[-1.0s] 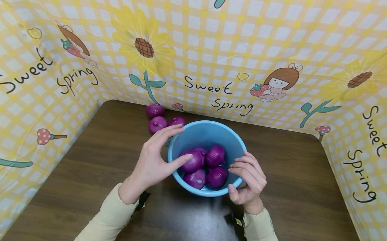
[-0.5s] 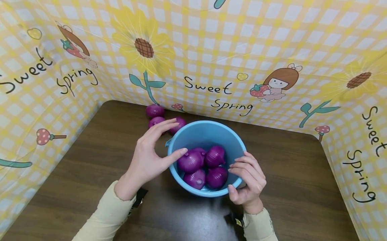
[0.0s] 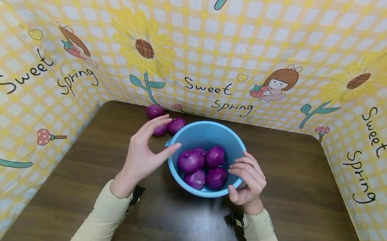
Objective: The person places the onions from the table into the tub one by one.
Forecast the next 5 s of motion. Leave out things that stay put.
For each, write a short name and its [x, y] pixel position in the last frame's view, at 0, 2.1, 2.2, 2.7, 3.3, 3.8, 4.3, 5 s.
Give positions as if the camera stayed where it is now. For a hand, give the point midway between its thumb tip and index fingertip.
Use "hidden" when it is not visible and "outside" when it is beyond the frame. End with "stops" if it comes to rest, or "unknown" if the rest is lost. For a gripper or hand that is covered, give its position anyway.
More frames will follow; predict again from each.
left hand: [170, 132] [152, 118] [152, 118] [151, 116] [152, 118] [153, 121] [153, 124] [153, 124]

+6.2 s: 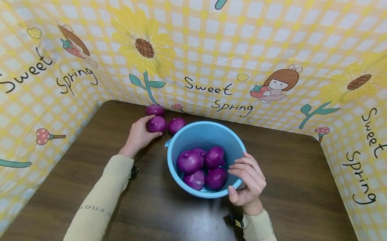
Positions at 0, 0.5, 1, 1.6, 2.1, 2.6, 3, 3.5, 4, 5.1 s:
purple onion: [157, 125] [157, 124] [158, 125] [158, 126] [158, 126] [158, 127] [160, 126] [160, 124] [161, 122] [171, 126]
left hand: [152, 124] [152, 123] [153, 123] [153, 125] [154, 126] [154, 126] [156, 126] [156, 124] [158, 122] [167, 127]

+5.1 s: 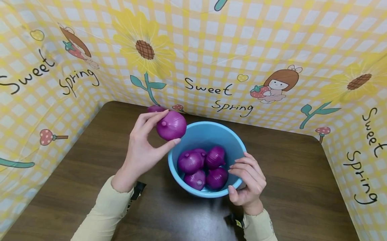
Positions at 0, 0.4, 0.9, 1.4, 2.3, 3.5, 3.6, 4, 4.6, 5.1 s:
purple onion: [172, 126] [182, 134] [190, 140] [195, 146] [203, 153] [205, 181] stops
left hand: [168, 128] [178, 135] [186, 142] [192, 149] [201, 155] [194, 148] [192, 146] [184, 138] [177, 130] [175, 122]

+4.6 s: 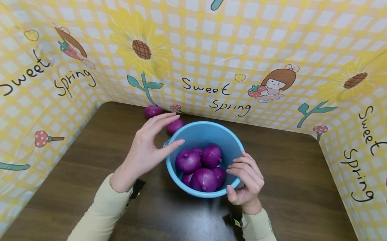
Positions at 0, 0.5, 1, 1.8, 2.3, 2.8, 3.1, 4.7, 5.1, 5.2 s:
left hand: [175, 131] [172, 122] [170, 117] [170, 108] [170, 109] [170, 117] [169, 122] [169, 126] stops

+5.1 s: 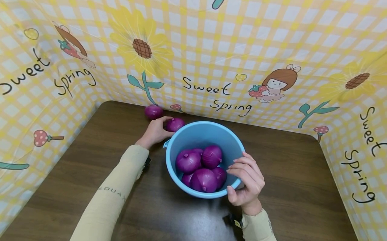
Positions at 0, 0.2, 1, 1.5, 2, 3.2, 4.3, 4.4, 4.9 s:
purple onion: [175, 125] [175, 125] [173, 124] [173, 125] [171, 125] [166, 121] [167, 115] [167, 115] [172, 115]
left hand: [169, 125] [168, 125] [166, 124] [166, 124] [164, 125] [160, 121] [161, 117] [161, 117] [166, 117]

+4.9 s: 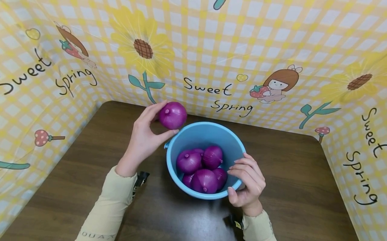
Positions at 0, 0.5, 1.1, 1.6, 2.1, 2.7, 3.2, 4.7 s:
purple onion: [173, 116] [179, 119] [185, 125] [190, 128] [194, 133] [200, 139] [203, 145] [198, 145]
left hand: [167, 117] [172, 121] [178, 126] [183, 130] [188, 134] [193, 140] [196, 143] [189, 137]

